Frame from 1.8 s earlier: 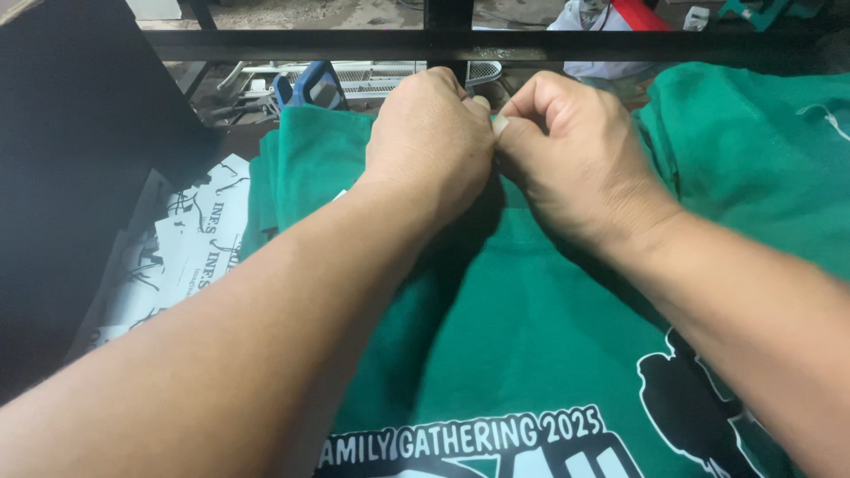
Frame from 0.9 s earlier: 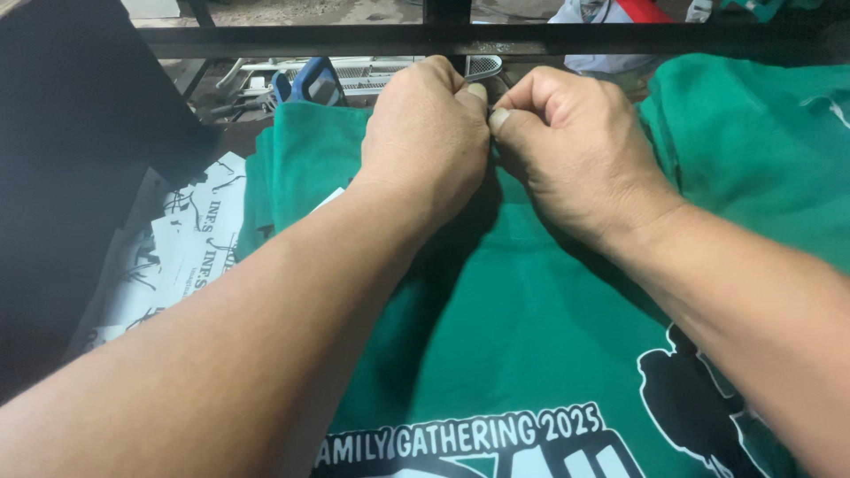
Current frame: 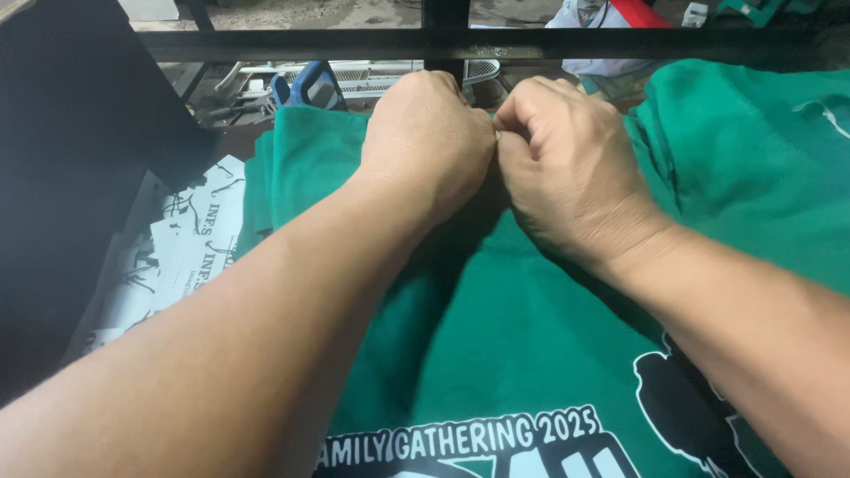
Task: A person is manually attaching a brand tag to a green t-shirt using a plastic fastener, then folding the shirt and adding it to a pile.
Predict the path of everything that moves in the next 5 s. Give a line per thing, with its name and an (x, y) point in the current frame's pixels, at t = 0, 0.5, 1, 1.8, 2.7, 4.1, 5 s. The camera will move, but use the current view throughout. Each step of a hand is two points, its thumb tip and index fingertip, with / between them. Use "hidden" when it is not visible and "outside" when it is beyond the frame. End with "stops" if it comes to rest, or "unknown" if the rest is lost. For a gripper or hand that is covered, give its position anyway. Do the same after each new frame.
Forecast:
left hand: (469, 126)/(465, 134) (486, 99)/(480, 125) (480, 123)/(479, 139) (480, 131)/(472, 137) (477, 109)/(465, 115) (463, 122)/(456, 130) (482, 119)/(477, 133)
right hand: (516, 140)/(510, 143) (515, 130)/(506, 142) (516, 126)/(511, 140) (510, 131)/(506, 148) (500, 129)/(495, 140) (505, 122)/(501, 128) (500, 125)/(502, 135)

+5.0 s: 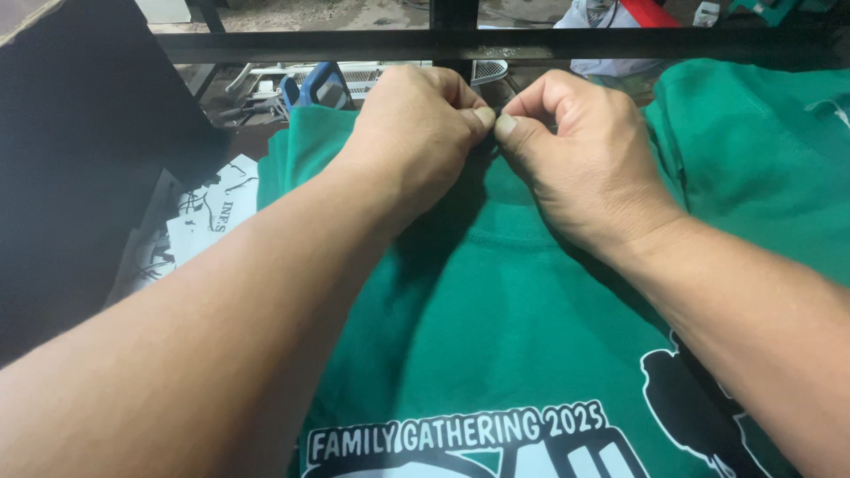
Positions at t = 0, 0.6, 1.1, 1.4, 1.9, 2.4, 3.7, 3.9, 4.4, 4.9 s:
left hand: (489, 118)/(483, 132) (477, 109)/(479, 124) (465, 111)/(462, 127) (464, 112)/(480, 104) (481, 114)/(479, 125) (478, 112)/(461, 128) (465, 124)/(472, 140) (493, 119)/(477, 140) (464, 113)/(470, 131) (460, 109)/(469, 127)
right hand: (507, 124)/(509, 134) (510, 139)/(495, 122) (501, 137)/(510, 121) (502, 132)/(512, 117) (508, 126)/(499, 131) (498, 127)/(505, 130) (502, 141)/(507, 142) (495, 140)/(511, 143) (510, 122)/(505, 121) (500, 133)/(491, 123)

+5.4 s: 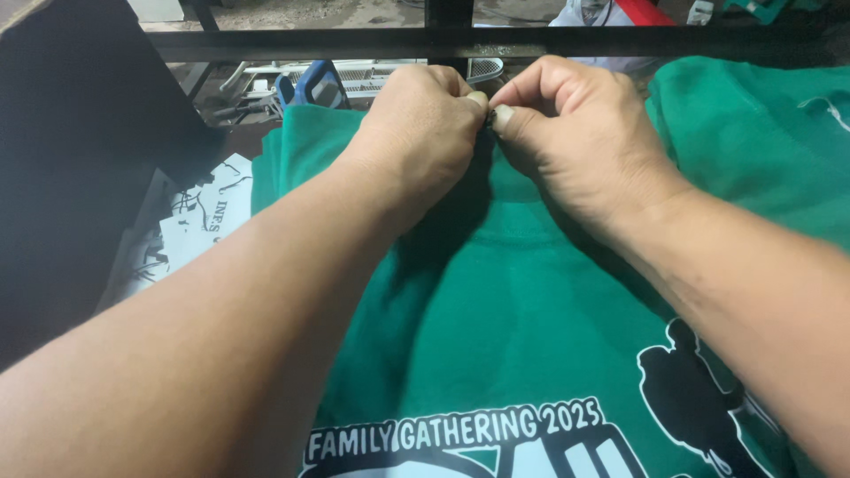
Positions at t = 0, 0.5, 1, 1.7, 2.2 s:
left hand: (475, 108)/(469, 131) (480, 100)/(477, 126) (476, 96)/(478, 120) (482, 91)/(477, 121) (482, 90)/(482, 120)
right hand: (499, 119)/(494, 120) (497, 119)/(501, 123) (518, 97)/(541, 40) (506, 104)/(534, 74) (507, 107)/(534, 71)

